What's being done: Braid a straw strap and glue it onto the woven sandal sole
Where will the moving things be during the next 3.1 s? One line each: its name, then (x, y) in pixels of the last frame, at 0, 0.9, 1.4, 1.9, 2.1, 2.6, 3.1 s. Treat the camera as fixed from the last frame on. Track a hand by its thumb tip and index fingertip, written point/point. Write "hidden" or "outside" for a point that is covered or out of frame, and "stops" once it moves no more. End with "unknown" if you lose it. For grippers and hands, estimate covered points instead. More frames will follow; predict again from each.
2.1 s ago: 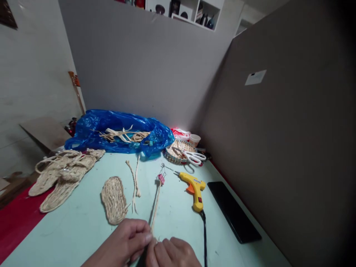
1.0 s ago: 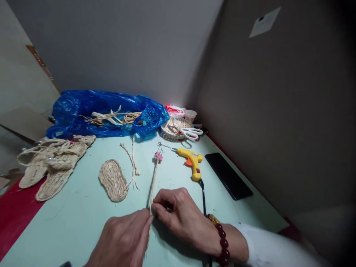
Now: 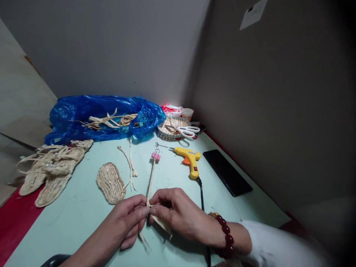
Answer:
left hand: (155, 205)/(149, 214) (156, 210)/(146, 223) (153, 211)/(146, 223) (148, 214)/(138, 234) (144, 215)/(143, 234) (144, 235)/(153, 240) unknown
right hand: (152, 211)/(152, 218) (146, 231)/(153, 239) (144, 208)/(148, 215) (149, 213)/(154, 216) (152, 213)/(156, 217) (144, 216)/(150, 218) (144, 217)/(153, 214)

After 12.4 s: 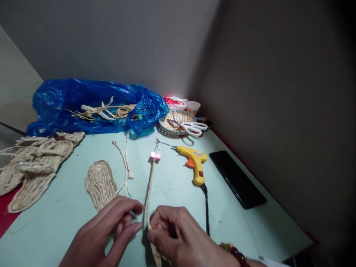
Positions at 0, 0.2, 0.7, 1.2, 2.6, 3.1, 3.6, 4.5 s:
straw braid with pink binder clip: (150, 194) (148, 187) (148, 178) (148, 175) hidden hidden hidden (143, 157)
yellow hot glue gun: (195, 160) (195, 160) (195, 160) (195, 160) (195, 160) (194, 158) (203, 161) (194, 152)
left hand: (138, 220)/(146, 209) (148, 224)/(166, 218) (157, 205)/(156, 218) (157, 189)/(154, 199) unknown
right hand: (148, 241)/(158, 241) (153, 235)/(164, 239) (165, 207)/(168, 216) (159, 185)/(161, 197) (182, 162)/(177, 162) (191, 164)/(201, 171) (205, 163)/(200, 173) (199, 152)/(186, 157)

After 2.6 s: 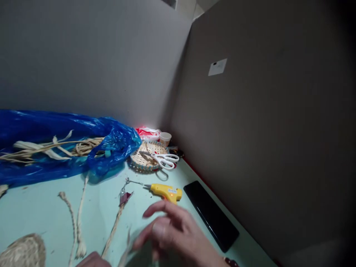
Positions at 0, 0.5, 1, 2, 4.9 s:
yellow hot glue gun: (169, 194) (169, 196) (177, 202) (164, 193) hidden
right hand: (153, 222)/(149, 217) (166, 210)/(177, 215) (179, 209)/(176, 221) (172, 200)/(160, 205) unknown

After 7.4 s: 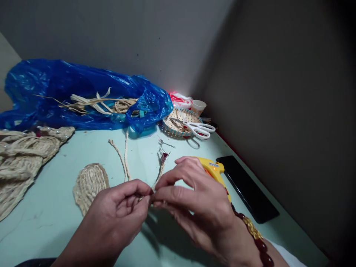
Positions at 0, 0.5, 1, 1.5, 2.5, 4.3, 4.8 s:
straw braid with pink binder clip: (158, 180) (161, 179) (160, 176) (156, 178) (162, 179) (154, 194) hidden
left hand: (161, 200)/(152, 204) (156, 188)/(154, 201) (153, 189)/(150, 198) (158, 193)/(151, 198) (153, 188)/(150, 198) unknown
right hand: (164, 197)/(156, 199) (177, 194)/(161, 199) (171, 208)/(160, 203) (156, 226)/(163, 180) (168, 213)/(152, 201) (170, 203)/(173, 218) (177, 172)/(174, 180)

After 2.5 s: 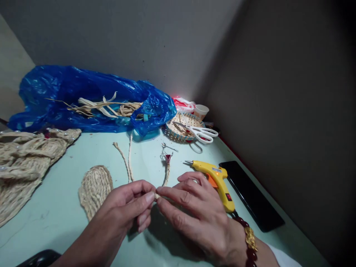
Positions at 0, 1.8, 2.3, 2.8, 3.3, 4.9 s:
straw braid with pink binder clip: (165, 182) (158, 197) hidden hidden hidden (167, 180)
pair of short braided straw cords: (128, 162) (128, 162) (128, 162) (128, 162) (126, 170) (150, 174)
right hand: (172, 218)/(157, 205) (174, 207)/(176, 223) (181, 177)/(177, 184) (142, 184)/(139, 181) (147, 186)/(142, 185) unknown

